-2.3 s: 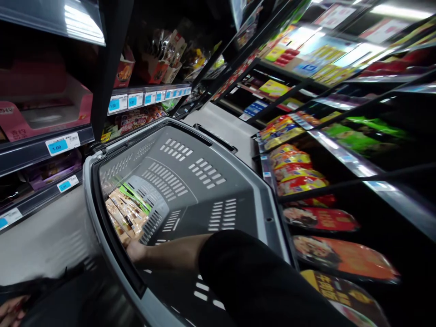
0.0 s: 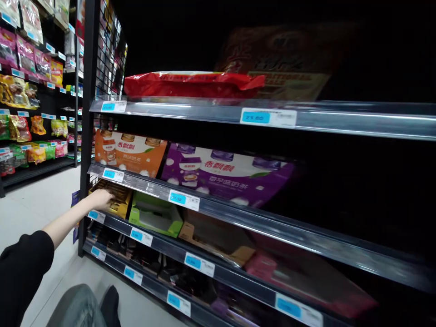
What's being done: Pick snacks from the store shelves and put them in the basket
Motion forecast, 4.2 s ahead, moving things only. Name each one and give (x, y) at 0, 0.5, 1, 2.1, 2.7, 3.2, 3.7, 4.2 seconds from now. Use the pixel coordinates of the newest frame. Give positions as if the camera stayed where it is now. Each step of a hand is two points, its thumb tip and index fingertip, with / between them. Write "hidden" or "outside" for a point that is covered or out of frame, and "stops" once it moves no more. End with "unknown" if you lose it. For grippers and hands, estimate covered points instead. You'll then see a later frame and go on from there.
yellow milk tea sachet: hidden (109, 186) (168, 324) outside (149, 323) (152, 326) stops
left hand: (115, 203)/(115, 199) (106, 190)/(107, 190) (185, 315)/(180, 311) outside/(172, 323) (151, 282)/(153, 276) (154, 287)/(158, 283) (166, 310)/(159, 282) (166, 309)/(158, 284)

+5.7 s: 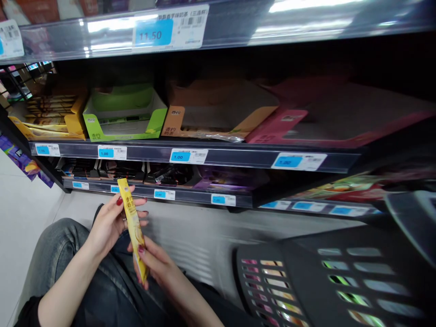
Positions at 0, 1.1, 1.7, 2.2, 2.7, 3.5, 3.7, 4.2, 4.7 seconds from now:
yellow milk tea sachet: (134, 231) (161, 241) (168, 221) stops
left hand: (126, 199)/(133, 187) (157, 243)/(162, 244) (134, 208)/(131, 200) (132, 209)/(129, 200) (132, 208)/(126, 196) (132, 204)/(128, 207) stops
right hand: (135, 243)/(129, 248) (197, 232)/(188, 230) (216, 227)/(216, 236) (214, 225)/(212, 233) (211, 224)/(206, 227) (213, 221)/(201, 223) (212, 221)/(201, 222) (211, 221)/(203, 223) (214, 223)/(206, 223)

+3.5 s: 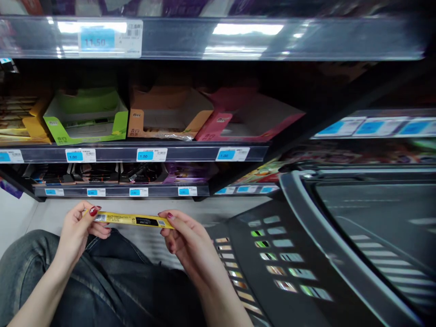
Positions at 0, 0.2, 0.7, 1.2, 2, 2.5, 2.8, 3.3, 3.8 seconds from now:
yellow milk tea sachet: (131, 219) (131, 219) (130, 219) (130, 219) (133, 216) (133, 216) (133, 216) (133, 216) (140, 221)
left hand: (99, 206)/(97, 209) (98, 206)/(97, 209) (99, 208)/(98, 208) (99, 208)/(98, 207) (97, 208)/(93, 196) (96, 209)/(92, 196) (96, 209)/(92, 196) (96, 209)/(92, 196) (101, 221)/(96, 217)
right hand: (167, 211)/(161, 214) (166, 211)/(161, 214) (166, 212)/(162, 214) (168, 213)/(164, 214) (174, 213)/(168, 202) (174, 213)/(169, 203) (174, 213)/(169, 203) (175, 212)/(169, 202) (185, 228)/(183, 229)

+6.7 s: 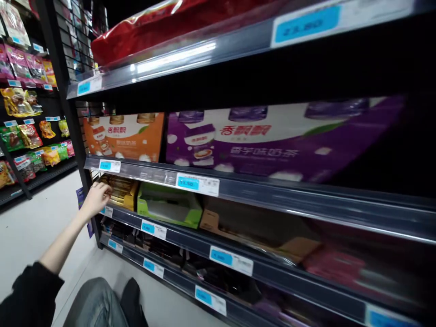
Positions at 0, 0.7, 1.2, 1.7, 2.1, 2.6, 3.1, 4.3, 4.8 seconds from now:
yellow milk tea sachet: hidden (104, 191) outside outside outside outside outside outside outside
left hand: (111, 197)/(113, 193) (100, 194)/(103, 195) outside outside outside outside (186, 319)/(184, 323) (185, 313)/(184, 322) (186, 314)/(186, 325)

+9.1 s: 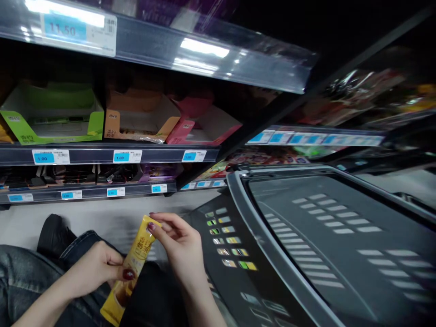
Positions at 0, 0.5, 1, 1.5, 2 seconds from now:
yellow milk tea sachet: (131, 270) (137, 271) (144, 286) (137, 261) (131, 234)
right hand: (148, 223)/(150, 217) (148, 221)/(150, 217) (152, 242)/(150, 233) (154, 218)/(158, 225) (162, 215)/(155, 215)

